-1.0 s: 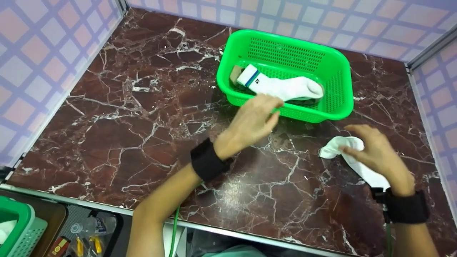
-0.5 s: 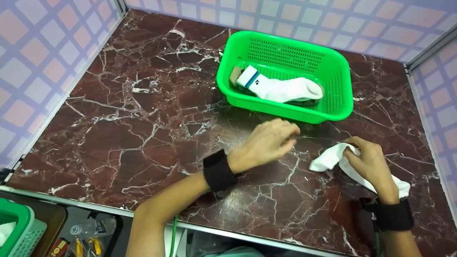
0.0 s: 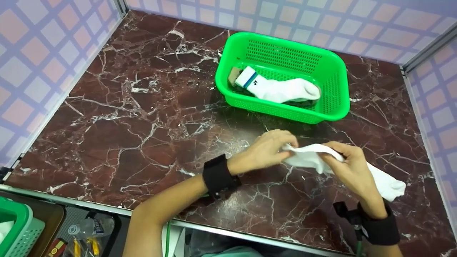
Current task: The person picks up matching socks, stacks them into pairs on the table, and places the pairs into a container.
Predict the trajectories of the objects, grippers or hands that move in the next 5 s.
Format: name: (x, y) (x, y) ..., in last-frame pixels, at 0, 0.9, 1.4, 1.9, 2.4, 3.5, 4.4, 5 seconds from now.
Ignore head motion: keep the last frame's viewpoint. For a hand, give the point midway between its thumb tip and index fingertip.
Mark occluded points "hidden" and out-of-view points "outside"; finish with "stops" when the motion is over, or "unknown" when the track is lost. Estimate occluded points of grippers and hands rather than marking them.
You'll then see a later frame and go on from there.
white ankle sock: (312, 155) (276, 167) (273, 170) (272, 171) (271, 182) stops
white ankle sock: (378, 178) (378, 178) (378, 178) (378, 178) (378, 178) (355, 172) (313, 150) (314, 166)
left hand: (293, 146) (250, 151) (247, 153) (245, 155) (247, 155) (260, 153) (304, 162) (302, 158)
right hand: (316, 149) (302, 168) (298, 168) (294, 170) (345, 160) (348, 184) (307, 159) (312, 154)

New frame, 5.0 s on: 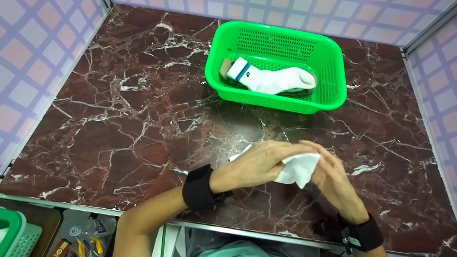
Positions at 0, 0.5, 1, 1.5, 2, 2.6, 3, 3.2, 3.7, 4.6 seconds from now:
white ankle sock: (243, 153) (243, 153) (243, 153) (243, 153) (243, 153) (271, 170) (280, 135) (288, 108) (292, 59) (274, 77)
white ankle sock: (298, 167) (285, 159) (274, 163) (269, 163) (270, 164) (273, 161) (282, 128) (289, 101) (293, 52) (274, 71)
left hand: (297, 152) (264, 137) (249, 148) (242, 145) (247, 151) (247, 152) (251, 121) (255, 95) (257, 45) (243, 54)
right hand: (308, 147) (313, 153) (295, 165) (293, 162) (291, 160) (293, 165) (306, 131) (318, 98) (320, 47) (294, 63)

